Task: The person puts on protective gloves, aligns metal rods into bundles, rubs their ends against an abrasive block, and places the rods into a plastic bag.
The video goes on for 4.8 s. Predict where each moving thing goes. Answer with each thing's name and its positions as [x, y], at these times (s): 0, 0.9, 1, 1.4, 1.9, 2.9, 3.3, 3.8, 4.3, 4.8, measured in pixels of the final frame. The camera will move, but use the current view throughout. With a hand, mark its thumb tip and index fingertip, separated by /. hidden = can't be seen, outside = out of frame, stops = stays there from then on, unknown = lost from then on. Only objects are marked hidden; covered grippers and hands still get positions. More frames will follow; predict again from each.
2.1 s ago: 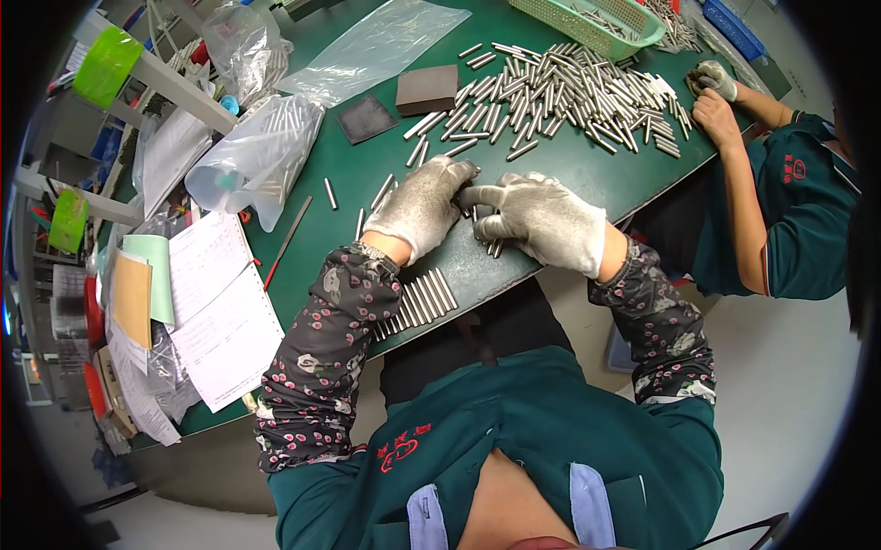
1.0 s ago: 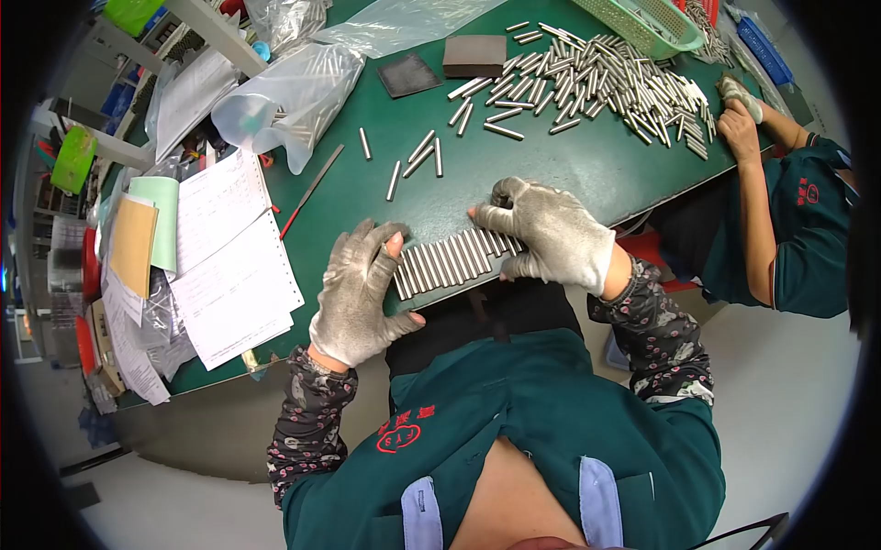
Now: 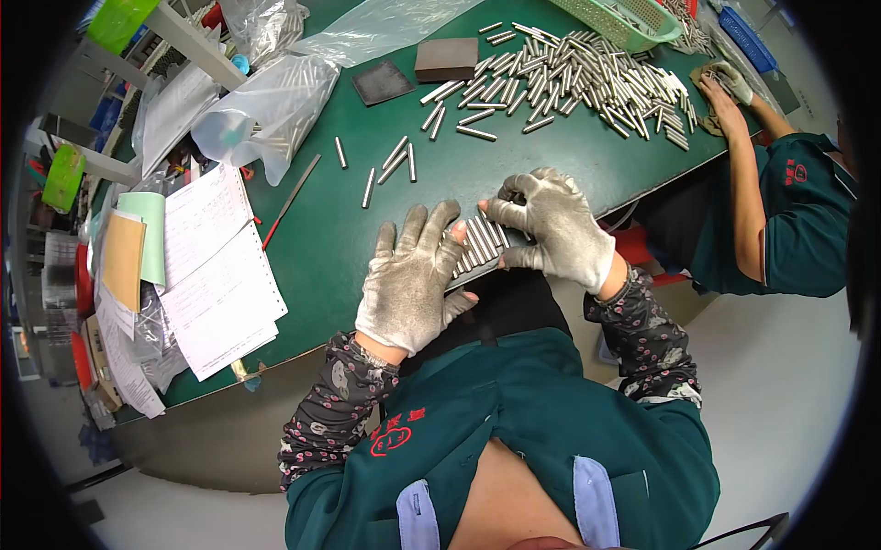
bundle of metal rods: [468, 247] [439, 256] [439, 256] [432, 258] [428, 263] [456, 310] [400, 235] [391, 229] [380, 223] [385, 218]
brown abrasive block: [446, 59] [446, 59] [446, 59] [446, 59] [446, 59] [446, 59] [446, 59] [446, 59] [427, 38] [449, 97]
left hand: [465, 295]/[462, 219] [385, 298]/[358, 274] [378, 296]/[362, 281] [388, 287]/[368, 293] [418, 274]/[418, 264] [486, 324]/[495, 295] [434, 255]/[414, 209] [424, 248]/[404, 212] [421, 238]/[397, 210] [420, 234]/[399, 198]
right hand: [502, 266]/[487, 200] [530, 248]/[528, 215] [531, 245]/[532, 219] [469, 236]/[463, 190] [418, 275]/[412, 242] [466, 276]/[413, 298] [436, 253]/[406, 214] [429, 179]/[413, 139] [424, 70]/[419, 13] [425, 126]/[430, 63]

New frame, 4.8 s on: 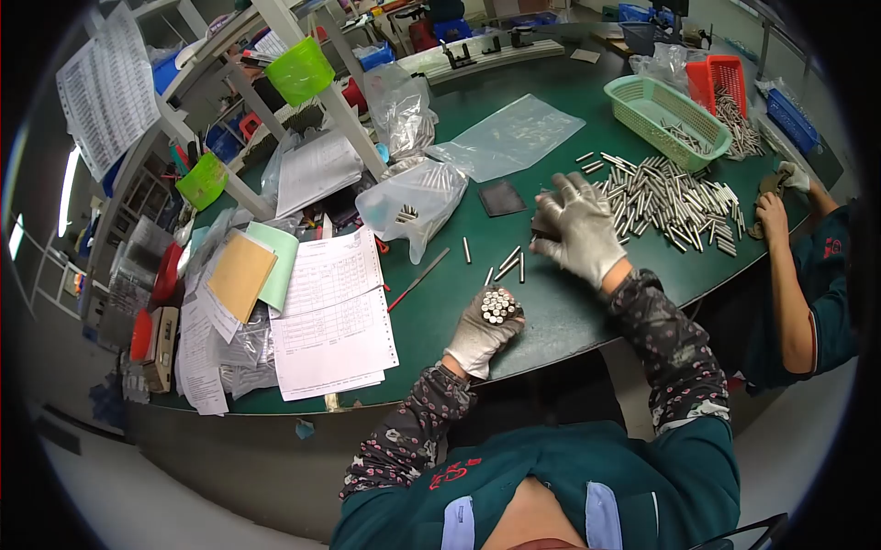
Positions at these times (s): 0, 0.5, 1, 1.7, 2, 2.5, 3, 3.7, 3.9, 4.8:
bundle of metal rods: [498, 305] [514, 317] [536, 305] [619, 257] [606, 287] [635, 274] [631, 275] [531, 309] [535, 279] [546, 262]
brown abrasive block: [556, 220] [556, 222] [556, 222] [567, 219] [546, 278] [530, 324] stops
left hand: [523, 320]/[512, 292] [532, 351]/[532, 288] [489, 299]/[474, 266] [556, 242]/[562, 174] [529, 304]/[533, 237] [520, 352]/[516, 292] [526, 353]/[510, 291] [526, 354]/[498, 274] stops
right hand: [537, 240]/[544, 192] [498, 298]/[497, 287] [521, 306]/[528, 298] [623, 222]/[614, 233] [601, 265]/[605, 261] [642, 243]/[628, 253] [635, 246]/[623, 252] [514, 303]/[521, 294] [522, 278]/[528, 270] [536, 260]/[541, 254]

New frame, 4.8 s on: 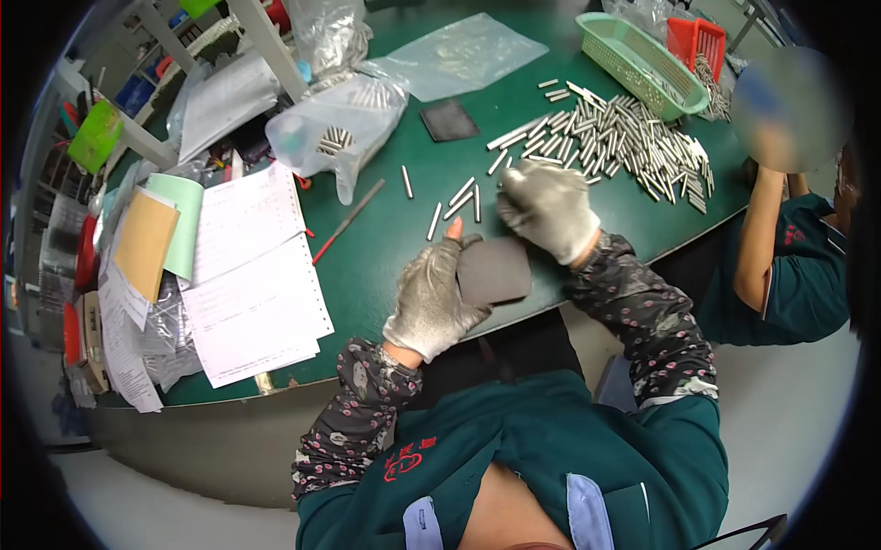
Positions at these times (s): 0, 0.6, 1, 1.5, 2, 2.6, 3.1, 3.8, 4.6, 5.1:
bundle of metal rods: [515, 201] [584, 211] [588, 212] [590, 210] [542, 246] [435, 212] [336, 163] [346, 154] hidden hidden
clear plastic bag of rods: [339, 131] [339, 131] [339, 131] [339, 131] [339, 131] [339, 131] [335, 124] [337, 121] [335, 69] [344, 56]
left hand: [488, 309]/[456, 212] [481, 307]/[456, 212] [478, 307]/[455, 210] [477, 307]/[466, 213] [484, 306]/[458, 219] [348, 235]/[341, 179] [299, 188]/[298, 159] [293, 183]/[305, 171] [268, 80]/[282, 65] [269, 44]/[271, 33]
right hand: [503, 198]/[511, 190] [592, 177]/[581, 185] [598, 180]/[586, 188] [600, 180]/[586, 188] [540, 209]/[536, 218] [397, 164]/[401, 185] [307, 134]/[310, 160] [332, 118]/[346, 121] [400, 37]/[395, 37] outside

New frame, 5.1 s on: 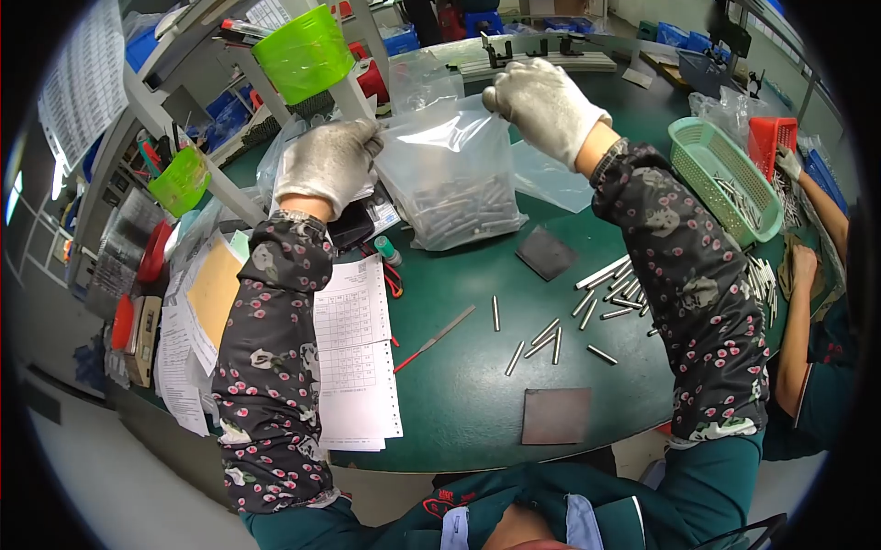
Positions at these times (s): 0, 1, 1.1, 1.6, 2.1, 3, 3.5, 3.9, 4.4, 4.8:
brown abrasive block: [556, 415] [556, 415] [556, 415] [612, 288] [607, 281] stops
clear plastic bag of rods: [449, 179] [458, 211] stops
small batch of metal rods: [538, 345] [538, 345] [548, 337] [535, 340] [532, 365] [540, 411] stops
left hand: [372, 149]/[373, 134] [531, 354]/[518, 297] [552, 355]/[534, 299] [526, 353]/[535, 330] [519, 380]/[530, 355] [519, 409]/[531, 377] [525, 428]/[521, 380] [518, 430]/[513, 379] [489, 411]/[496, 385] [467, 402]/[487, 389]
right hand: [512, 108]/[503, 106] [609, 375]/[604, 352] [607, 371]/[602, 347] [610, 327]/[628, 268] [607, 335]/[597, 327] [566, 428]/[550, 401] [535, 434]/[536, 384] stops

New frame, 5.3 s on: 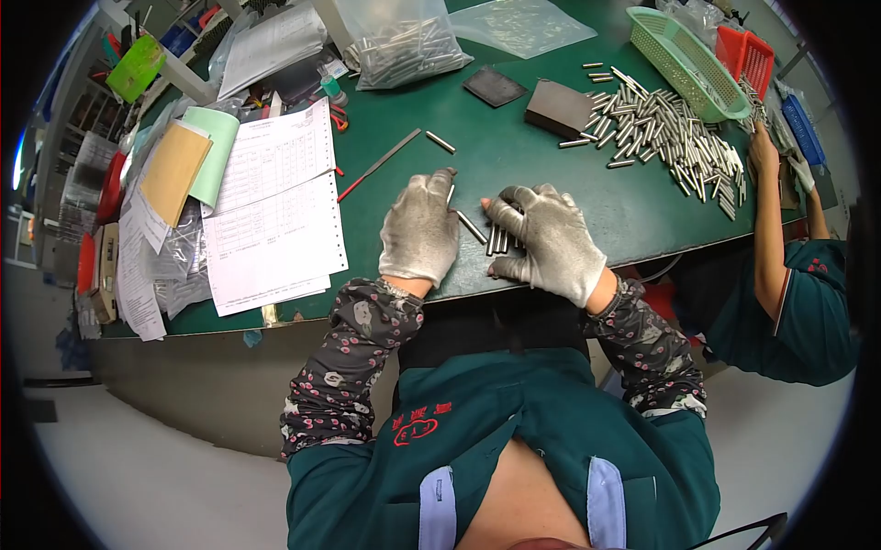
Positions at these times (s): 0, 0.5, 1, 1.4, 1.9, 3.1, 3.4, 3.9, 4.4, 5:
left hand: [446, 213]/[444, 170] [477, 246]/[464, 189] [476, 228]/[468, 177] [435, 170]/[445, 161] [462, 260]/[460, 200] [478, 261]/[475, 215] [475, 260]/[474, 214] [545, 239]/[536, 227] [494, 265]/[489, 183] [521, 288]/[542, 225]
right hand: [496, 270]/[487, 202] [514, 267]/[507, 208] [550, 193]/[549, 163] [575, 195]/[558, 183] [526, 264]/[525, 200] [562, 206]/[571, 205] [571, 190]/[566, 181] [588, 216]/[583, 200] [543, 225]/[528, 209] [560, 142]/[565, 85]

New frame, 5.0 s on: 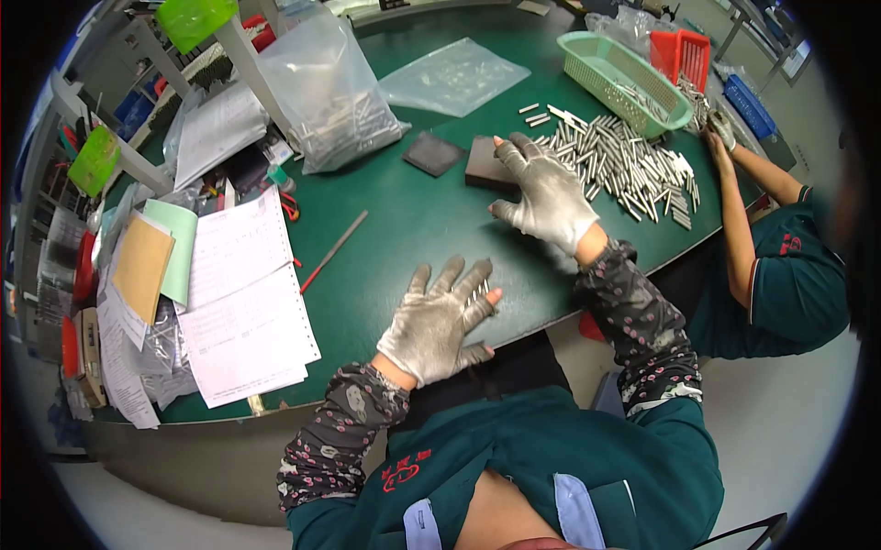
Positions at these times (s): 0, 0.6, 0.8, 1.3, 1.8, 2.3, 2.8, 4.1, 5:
brown abrasive block: [494, 162] [478, 100] stops
small batch of metal rods: [465, 300] [465, 299] [465, 306] [465, 306] [465, 306] [465, 306] [465, 306] [465, 306] [445, 309]
handful of metal rods: hidden [512, 170] [524, 170] [529, 173] [520, 246] [528, 257] [526, 259] [481, 271] [503, 279]
left hand: [484, 351]/[495, 289] [483, 350]/[494, 287] [480, 329]/[502, 255] [522, 197]/[513, 162] [490, 251]/[500, 223] [490, 266]/[503, 254] [500, 274]/[508, 254] [435, 265]/[432, 247] [398, 319]/[385, 288]
right hand: [502, 203]/[500, 145] [520, 190]/[511, 149] [552, 188]/[539, 155] [554, 177]/[536, 162] [548, 254]/[540, 237] [554, 262]/[562, 245] [537, 267]/[553, 253] [502, 279]/[491, 269] [515, 256]/[495, 239]

